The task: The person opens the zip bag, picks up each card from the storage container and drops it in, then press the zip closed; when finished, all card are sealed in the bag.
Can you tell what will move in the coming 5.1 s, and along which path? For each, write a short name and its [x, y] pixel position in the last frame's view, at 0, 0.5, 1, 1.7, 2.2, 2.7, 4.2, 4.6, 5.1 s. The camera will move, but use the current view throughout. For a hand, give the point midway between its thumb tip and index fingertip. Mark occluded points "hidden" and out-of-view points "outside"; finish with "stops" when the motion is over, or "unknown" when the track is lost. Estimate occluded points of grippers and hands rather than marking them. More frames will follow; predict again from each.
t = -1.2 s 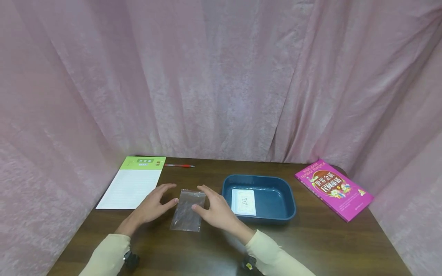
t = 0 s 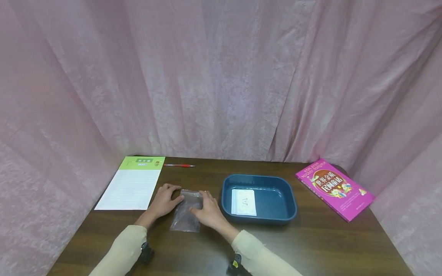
clear plastic zip bag: [187, 211] [186, 213] [184, 216] [185, 211] [200, 211] [225, 216] [244, 229] stops
left hand: [180, 191] [180, 194] [174, 194] [173, 193] [188, 196] [211, 203] [235, 215] stops
right hand: [193, 199] [194, 198] [197, 193] [195, 196] [211, 197] [235, 203] [258, 223] [255, 228] [256, 224]

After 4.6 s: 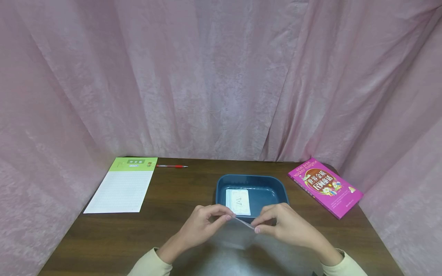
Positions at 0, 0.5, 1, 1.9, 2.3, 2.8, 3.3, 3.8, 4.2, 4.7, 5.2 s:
left hand: [230, 217] [229, 215] [223, 210] [228, 222] [236, 220] [236, 222] [231, 219] [230, 222] stops
right hand: [250, 227] [251, 224] [250, 222] [248, 225] [246, 226] [244, 229] [242, 233] stops

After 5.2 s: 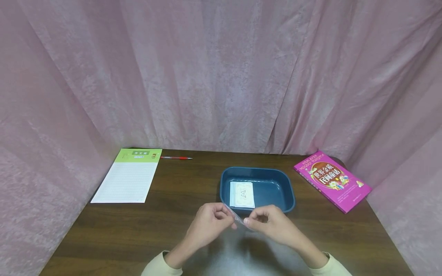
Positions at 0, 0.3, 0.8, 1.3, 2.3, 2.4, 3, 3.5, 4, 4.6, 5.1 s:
left hand: [232, 218] [232, 218] [231, 219] [231, 218] [232, 221] [232, 221] [233, 221] [228, 219] [228, 204] [227, 210] [228, 216]
right hand: [244, 225] [244, 225] [244, 227] [237, 223] [236, 225] [237, 224] [239, 222] [244, 219] [240, 224] [249, 215] [245, 207]

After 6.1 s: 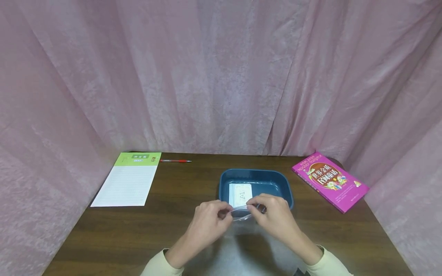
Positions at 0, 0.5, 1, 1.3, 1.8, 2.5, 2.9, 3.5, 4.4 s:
left hand: [229, 212] [229, 208] [228, 209] [227, 206] [224, 203] stops
right hand: [246, 206] [246, 206] [248, 204] [246, 204] [256, 192] [253, 184] [249, 186] [246, 189] [246, 190]

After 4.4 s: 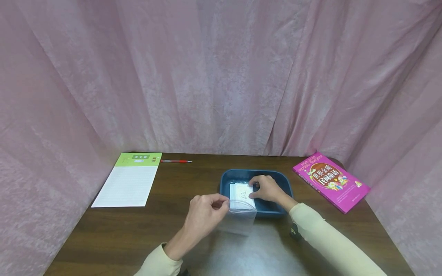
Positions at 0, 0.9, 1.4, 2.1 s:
white printed card: [244, 195] [248, 196] [251, 193] [253, 186]
right hand: [246, 190] [252, 185] [257, 182] [261, 176]

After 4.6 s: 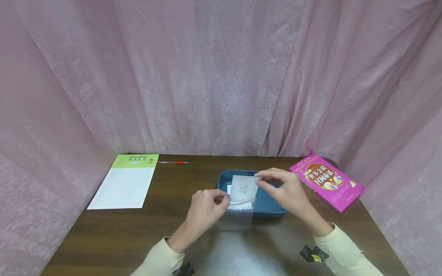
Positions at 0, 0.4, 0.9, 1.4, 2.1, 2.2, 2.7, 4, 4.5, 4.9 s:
white printed card: hidden [242, 195] [240, 203] [238, 205] [236, 218] [236, 219] [237, 221] stops

